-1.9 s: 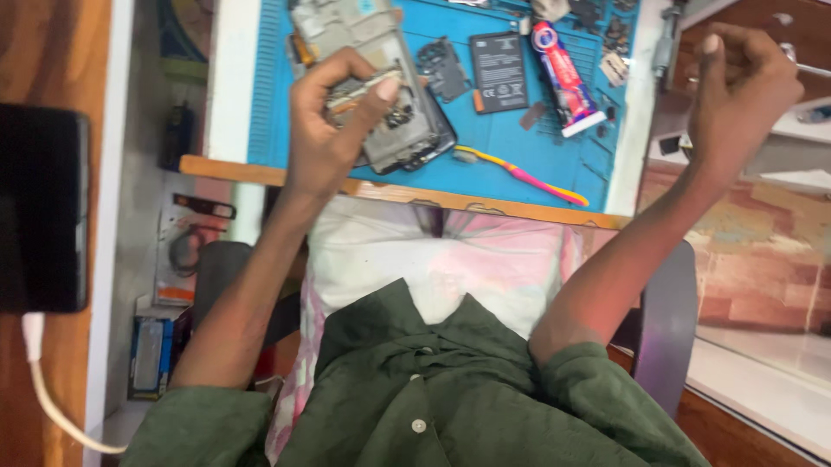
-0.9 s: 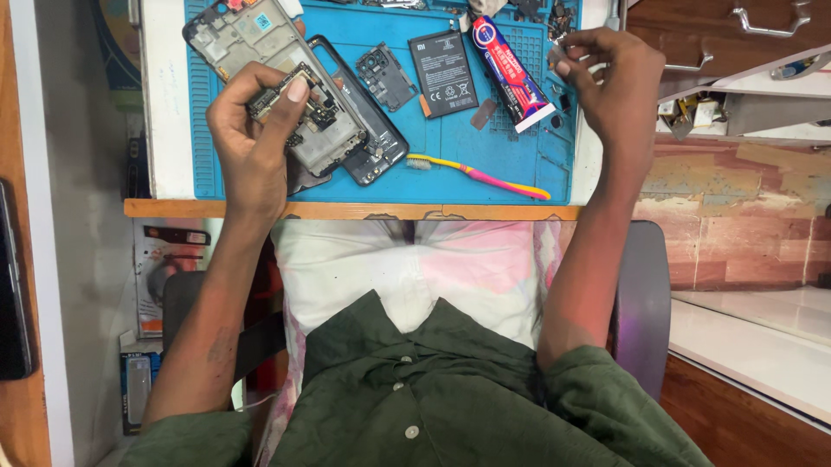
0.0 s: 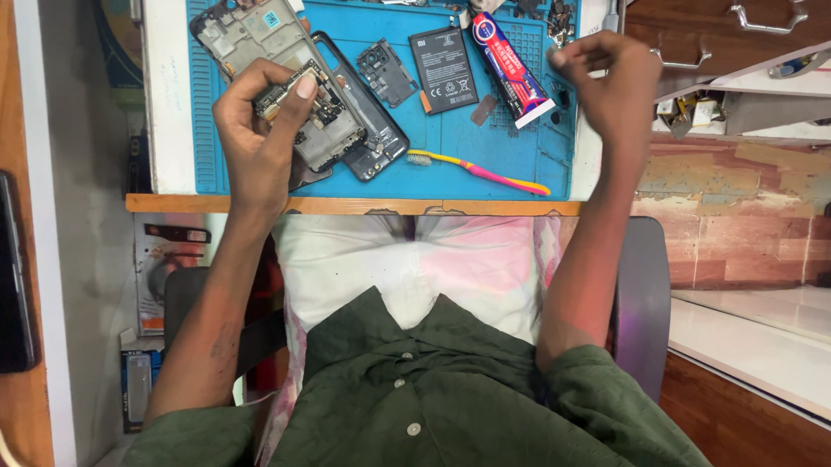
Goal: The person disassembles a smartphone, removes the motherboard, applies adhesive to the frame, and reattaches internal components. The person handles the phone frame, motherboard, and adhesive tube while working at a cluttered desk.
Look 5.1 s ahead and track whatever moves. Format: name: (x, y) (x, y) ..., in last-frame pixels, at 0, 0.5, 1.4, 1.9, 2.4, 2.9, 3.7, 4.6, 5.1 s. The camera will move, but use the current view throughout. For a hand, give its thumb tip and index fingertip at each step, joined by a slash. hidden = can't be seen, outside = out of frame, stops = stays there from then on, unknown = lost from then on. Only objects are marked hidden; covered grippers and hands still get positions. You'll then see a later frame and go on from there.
right hand: (560, 59)/(567, 54) (586, 32)/(587, 6) (581, 39)/(585, 22) (586, 32)/(580, 13) (576, 21)/(578, 4) (582, 22)/outside (568, 45)/(562, 28) (605, 31)/(589, 7) (611, 32)/(593, 13)

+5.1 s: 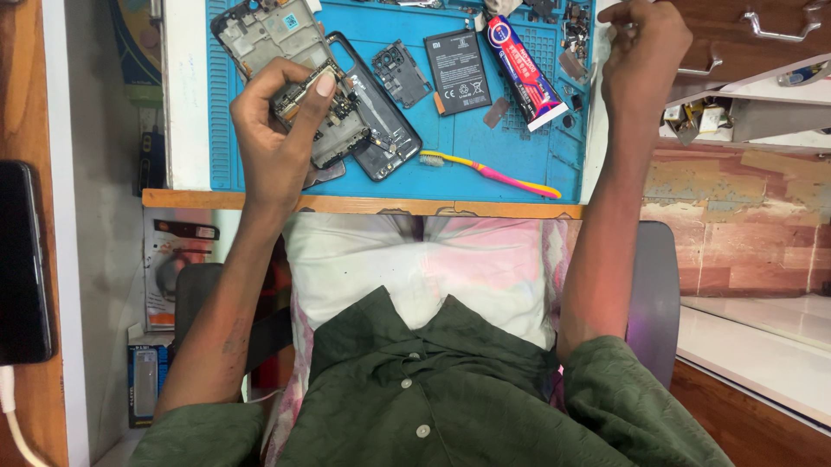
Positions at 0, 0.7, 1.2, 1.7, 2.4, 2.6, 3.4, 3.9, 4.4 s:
phone motherboard: (317, 92) (319, 93) (316, 93) (328, 95) (340, 111) (345, 112) (360, 110) stops
grey phone frame: (288, 64) (293, 64) (290, 64) (289, 71) (295, 83) (301, 83) stops
small camera module: hidden hidden hidden (593, 2) (372, 84) (375, 90) (378, 93) (380, 83) (381, 86)
left hand: (329, 83)/(326, 97) (332, 82)/(327, 97) (328, 84)/(324, 99) (321, 82)/(333, 88) (337, 99)/(346, 114) (341, 96)/(347, 110) (351, 95)/(358, 96) (346, 90)/(355, 95) (345, 93)/(357, 102)
right hand: (627, 34)/(609, 14) (602, 36)/(588, 18) (583, 26)/(589, 16) (595, 4)/(607, 4) (375, 98)/(374, 66) (387, 100)/(385, 71) (378, 105)/(405, 21) (388, 92)/(388, 65) (392, 98)/(395, 81)

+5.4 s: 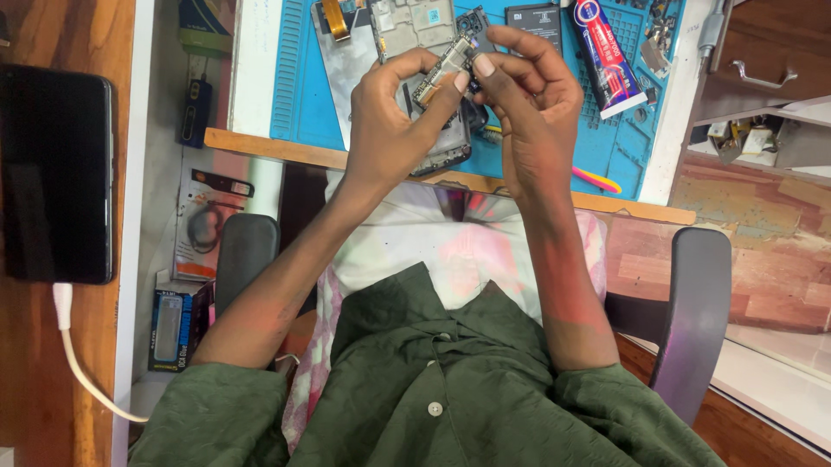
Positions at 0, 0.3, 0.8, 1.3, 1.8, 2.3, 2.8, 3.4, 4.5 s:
left hand: (462, 80)/(447, 85) (457, 78)/(447, 85) (460, 78)/(451, 86) (459, 80)/(445, 80) (464, 77)/(459, 68) (471, 84)/(470, 54) (463, 78)/(457, 70) (468, 87)/(462, 81) (464, 86)/(456, 76)
right hand: (485, 68)/(498, 31) (478, 69)/(503, 17) (478, 72)/(505, 17) (470, 75)/(486, 25) (481, 69)/(497, 20) (483, 68)/(510, 17) (481, 71)/(496, 23) (486, 71)/(501, 30) (476, 72)/(490, 32)

